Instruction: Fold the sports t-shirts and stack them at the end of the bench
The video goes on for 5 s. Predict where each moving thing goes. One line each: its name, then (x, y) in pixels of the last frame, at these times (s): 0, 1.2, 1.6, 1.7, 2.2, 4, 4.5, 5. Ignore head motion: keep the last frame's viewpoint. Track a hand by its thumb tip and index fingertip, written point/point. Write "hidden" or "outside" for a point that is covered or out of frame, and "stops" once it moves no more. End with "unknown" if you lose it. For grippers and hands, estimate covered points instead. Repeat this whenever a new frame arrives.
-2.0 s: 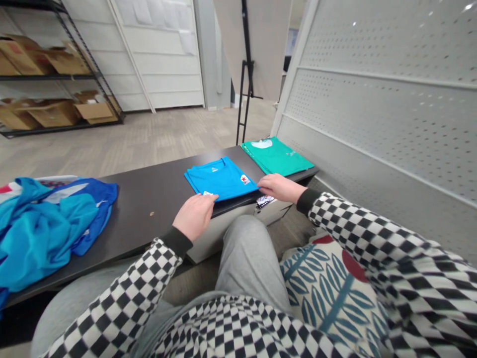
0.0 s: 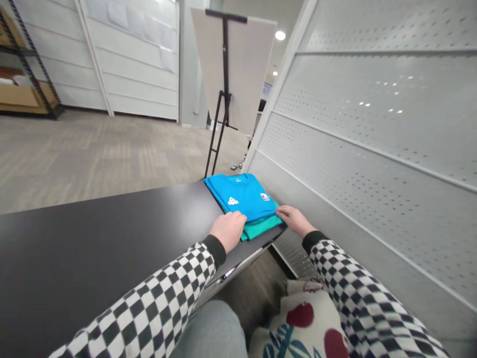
folded bright blue t-shirt: (241, 196) (245, 204) (249, 211) stops
left hand: (242, 223)/(243, 225) (163, 236)/(168, 237) (74, 295)/(88, 287) outside/(10, 356) unknown
right hand: (276, 213)/(272, 214) (236, 224)/(240, 208) (223, 231)/(218, 215) (128, 335)/(122, 317) outside outside outside outside

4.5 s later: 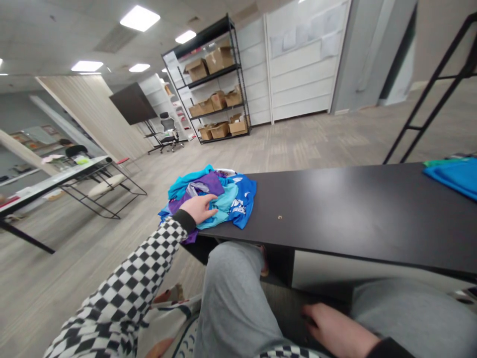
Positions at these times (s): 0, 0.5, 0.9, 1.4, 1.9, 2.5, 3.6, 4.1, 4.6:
light turquoise t-shirt: (222, 206) (240, 169) (337, 204) (331, 201) (309, 197) (316, 197) (307, 209) (303, 212) (323, 207)
left hand: (215, 209)/(214, 202) (223, 130)/(220, 126) (271, 151)/(272, 141) (316, 225)/(321, 222) (277, 202)/(283, 194) (310, 209)/(315, 210) unknown
right hand: (311, 324)/(303, 324) (313, 324)/(307, 325) (312, 327)/(307, 324) (310, 310)/(300, 304) (382, 219)/(369, 213) (345, 222)/(343, 225) (355, 236)/(346, 233) (342, 241)/(333, 222) (381, 212)/(371, 214)

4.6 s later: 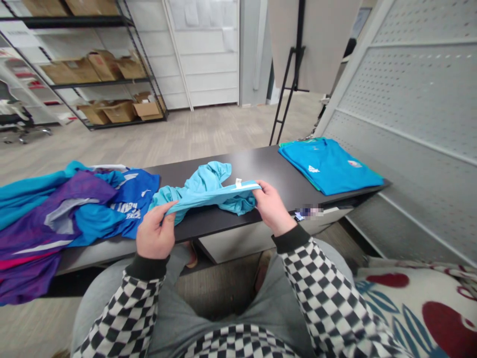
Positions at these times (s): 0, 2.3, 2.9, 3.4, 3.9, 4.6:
light turquoise t-shirt: (206, 192) (226, 216) (240, 218) (240, 213) (239, 215) (239, 211)
right hand: (250, 185)/(247, 187) outside (257, 161)/(266, 163) (252, 154)/(254, 148) (238, 173)/(245, 161) (235, 165)/(240, 153)

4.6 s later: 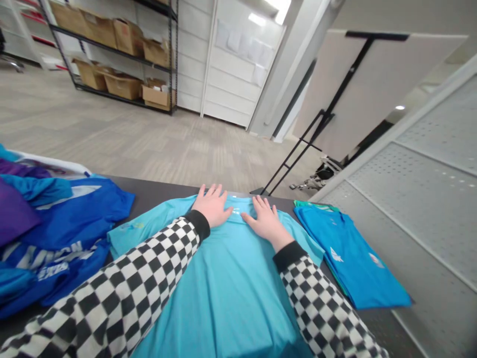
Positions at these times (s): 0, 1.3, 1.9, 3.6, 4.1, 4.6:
light turquoise t-shirt: (227, 278) (227, 272) (227, 272) (203, 280) (211, 283) (212, 289)
purple patterned t-shirt: (15, 204) (15, 204) outside outside stops
royal blue and white jersey: (67, 234) (71, 239) (53, 247) (15, 257) stops
left hand: (233, 207)/(228, 192) (78, 243)/(86, 233) (48, 289)/(79, 259) (143, 237)/(144, 213) (153, 235)/(145, 210) (144, 230)/(134, 208)

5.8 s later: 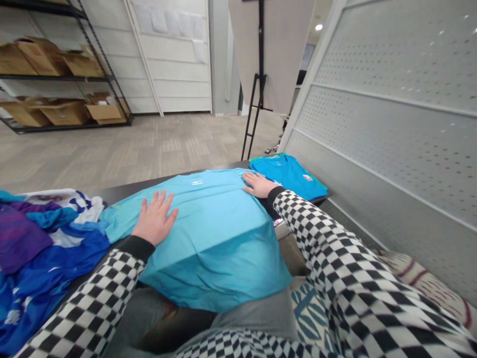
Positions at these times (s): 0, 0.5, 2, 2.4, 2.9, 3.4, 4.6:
light turquoise t-shirt: (209, 234) (205, 230) (240, 241) (228, 234) (228, 231) (206, 238) (208, 239)
right hand: (243, 187)/(241, 176) (240, 293)/(228, 285) (285, 269)/(287, 283) (287, 273)/(284, 279) (292, 274)/(292, 285) (267, 306)/(261, 290) (258, 314)/(250, 310)

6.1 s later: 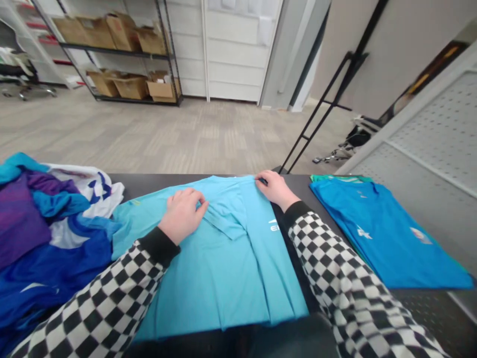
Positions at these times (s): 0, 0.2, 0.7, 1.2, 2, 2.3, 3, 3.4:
light turquoise t-shirt: (220, 254) (221, 256) (221, 267) (223, 260) stops
left hand: (207, 203)/(202, 207) (206, 199)/(203, 203) (232, 241)/(225, 237) (222, 223)/(211, 235) (226, 251)/(223, 254) (220, 221)/(221, 212) (218, 223)/(212, 201) (212, 211)/(205, 190)
right hand: (257, 182)/(255, 182) (257, 182)/(256, 182) (256, 181)/(256, 181) (257, 181)/(255, 181) (258, 182)/(255, 180) (258, 181)/(255, 180) (251, 185)/(256, 174) (253, 181)/(259, 167)

